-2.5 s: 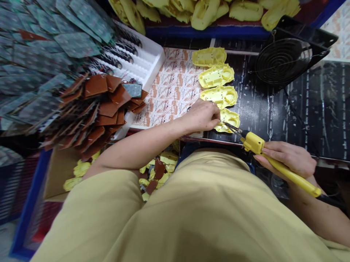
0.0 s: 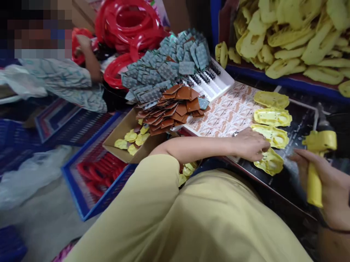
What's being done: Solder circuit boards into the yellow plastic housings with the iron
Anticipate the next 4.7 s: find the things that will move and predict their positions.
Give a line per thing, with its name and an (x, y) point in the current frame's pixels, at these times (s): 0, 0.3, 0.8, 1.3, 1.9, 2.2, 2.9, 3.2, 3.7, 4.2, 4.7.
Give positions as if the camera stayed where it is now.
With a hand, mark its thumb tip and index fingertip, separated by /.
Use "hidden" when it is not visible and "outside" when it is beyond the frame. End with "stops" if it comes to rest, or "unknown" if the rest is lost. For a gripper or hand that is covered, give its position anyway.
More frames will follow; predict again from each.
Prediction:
yellow soldering iron: (317, 156) (287, 139) (284, 135) (308, 132) (305, 130) (303, 133) (325, 160) outside (323, 200) (333, 204) (344, 208)
yellow plastic housing: (271, 136) (271, 136) (271, 136) (271, 136) (271, 136) (271, 136) (276, 149) stops
brown-backed circuit board: hidden hidden (213, 83) (256, 121) (273, 126) (274, 127) (239, 145) hidden hidden hidden hidden
green circuit board: hidden hidden (204, 91) (246, 119) (233, 118) stops
left hand: (260, 154)/(260, 154) (208, 93)/(206, 91) (209, 64)/(206, 68) (276, 98)/(263, 101) (246, 90)/(244, 90) (305, 109)/(283, 115) (264, 140)/(269, 144) (266, 140)/(266, 143) (267, 141)/(266, 145) (266, 141)/(265, 144) (265, 141)/(264, 144)
right hand: (293, 160)/(292, 151) (275, 146)/(272, 141) (270, 142)/(269, 139) (271, 139)/(283, 128) (273, 129)/(285, 125) (272, 132)/(282, 129) (293, 157)/(293, 153) outside (300, 189)/(314, 196) (305, 191)/(319, 196) (318, 193)/(334, 190)

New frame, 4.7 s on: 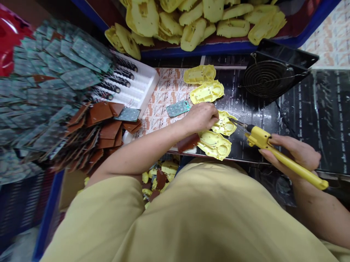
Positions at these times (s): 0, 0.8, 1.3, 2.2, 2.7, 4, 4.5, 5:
yellow soldering iron: (275, 151) (264, 155) (271, 154) (231, 88) (233, 92) (263, 120) (267, 121) (266, 126)
yellow plastic housing: (207, 92) (207, 92) (207, 92) (212, 101) (214, 102) (220, 104) stops
left hand: (213, 119)/(215, 121) (214, 123)/(214, 125) (214, 123)/(214, 126) (185, 99)/(185, 89) (203, 98)/(203, 98) (211, 102)/(214, 102) stops
right hand: (259, 147)/(265, 141) (249, 151)/(255, 155) (255, 152)/(260, 151) (223, 101)/(220, 98) (221, 105)/(220, 98) (249, 121)/(255, 122) (253, 121)/(261, 105) (250, 125)/(255, 114)

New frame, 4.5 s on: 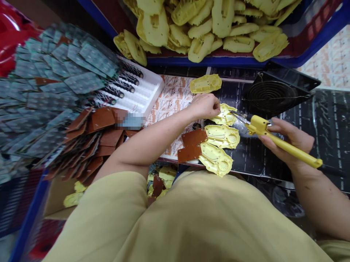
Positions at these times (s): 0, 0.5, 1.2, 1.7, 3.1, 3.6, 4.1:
yellow soldering iron: (272, 137) (271, 142) (273, 143) (275, 144) hidden hidden (293, 160)
yellow plastic housing: (215, 159) (215, 159) (215, 159) (215, 159) (156, 196) hidden hidden
yellow plastic housing: (222, 136) (222, 136) (222, 136) (222, 136) (174, 178) hidden hidden
yellow plastic housing: (223, 114) (224, 115) (226, 114) (222, 114) (156, 152) hidden hidden
brown-backed circuit board: (189, 153) (189, 153) (189, 153) (189, 153) (155, 173) hidden hidden
brown-backed circuit board: (194, 138) (194, 138) (194, 138) (195, 139) (150, 181) hidden hidden
green circuit board: hidden hidden hidden (200, 116) (151, 171) hidden hidden
left hand: (214, 111)/(218, 112) (215, 113)/(219, 112) (215, 116)/(217, 117) (207, 133)/(212, 106) (141, 180)/(154, 164) (176, 189)/(174, 181) (204, 71)/(212, 38)
right hand: (258, 136)/(267, 121) (255, 139)/(261, 130) (254, 140)/(263, 145) (261, 138)/(269, 132) unknown

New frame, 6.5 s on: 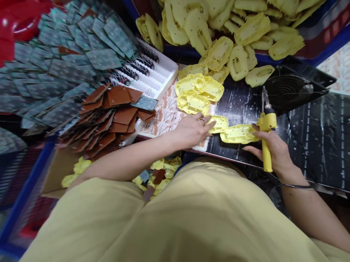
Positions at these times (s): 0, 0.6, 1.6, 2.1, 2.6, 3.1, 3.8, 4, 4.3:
yellow soldering iron: (267, 135) (259, 140) (256, 126) (251, 137) (256, 136) (263, 134) (244, 120) (248, 117) (257, 120)
yellow plastic housing: (240, 134) (236, 143) (234, 150) (225, 147) (222, 150) stops
yellow plastic housing: (215, 124) (222, 126) (225, 128) (222, 124) (205, 131) stops
yellow plastic housing: (193, 103) (193, 103) (217, 110) (217, 102) stops
brown-backed circuit board: hidden hidden hidden hidden hidden (126, 94) (224, 115) (225, 118) (229, 125)
green circuit board: hidden hidden hidden hidden hidden (122, 94) (220, 118) (217, 119) (169, 104)
left hand: (208, 131)/(212, 122) (212, 121)/(215, 133) (209, 109)/(221, 114) (219, 128)/(230, 120) (131, 85)/(128, 72) (111, 64)/(108, 69) (210, 80)/(207, 90) (214, 89)/(208, 99) (173, 67)/(171, 76)
right hand: (243, 147)/(250, 135) (241, 150)/(244, 142) (234, 140)/(237, 129) (239, 150)/(238, 142) unknown

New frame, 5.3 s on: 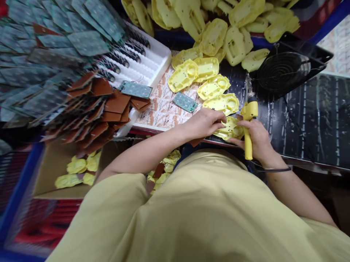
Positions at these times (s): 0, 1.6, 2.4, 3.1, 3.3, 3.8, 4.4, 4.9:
yellow soldering iron: (248, 122) (276, 163) (281, 158) (289, 150) (287, 146) (259, 109) (248, 101) (256, 105)
left hand: (219, 125)/(224, 124) (220, 126)/(219, 128) (220, 124)/(220, 125) (220, 124)/(218, 128) (220, 123)/(217, 128) (201, 98)/(203, 101) (209, 97)/(212, 98) (211, 101)/(213, 103)
right hand: (228, 138)/(234, 124) (262, 160)/(266, 160) (260, 155)/(270, 147) (271, 152)/(272, 149) (266, 148)/(273, 142) (241, 116)/(237, 114) (230, 119)/(234, 106) (235, 121)/(238, 108)

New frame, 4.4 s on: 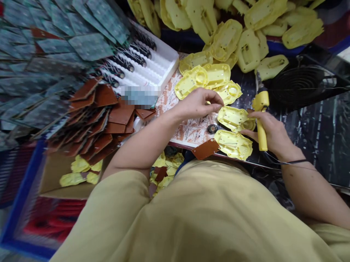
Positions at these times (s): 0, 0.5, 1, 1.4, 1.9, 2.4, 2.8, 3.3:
yellow soldering iron: (261, 115) (269, 120) (325, 148) (293, 151) (305, 148) (300, 154) (290, 157) (303, 156)
left hand: (219, 108)/(221, 109) (220, 112)/(223, 113) (229, 117)/(230, 119) (228, 117)/(229, 120) (228, 117)/(230, 120) (232, 116)/(234, 118) (230, 122)/(230, 125) (231, 121)/(230, 124)
right hand: (240, 132)/(245, 119) (245, 133)/(249, 121) (294, 155)/(319, 125) (276, 148)/(282, 149) (283, 147)/(288, 147) (282, 153)/(290, 154) (273, 155)/(283, 160) (290, 155)/(286, 156)

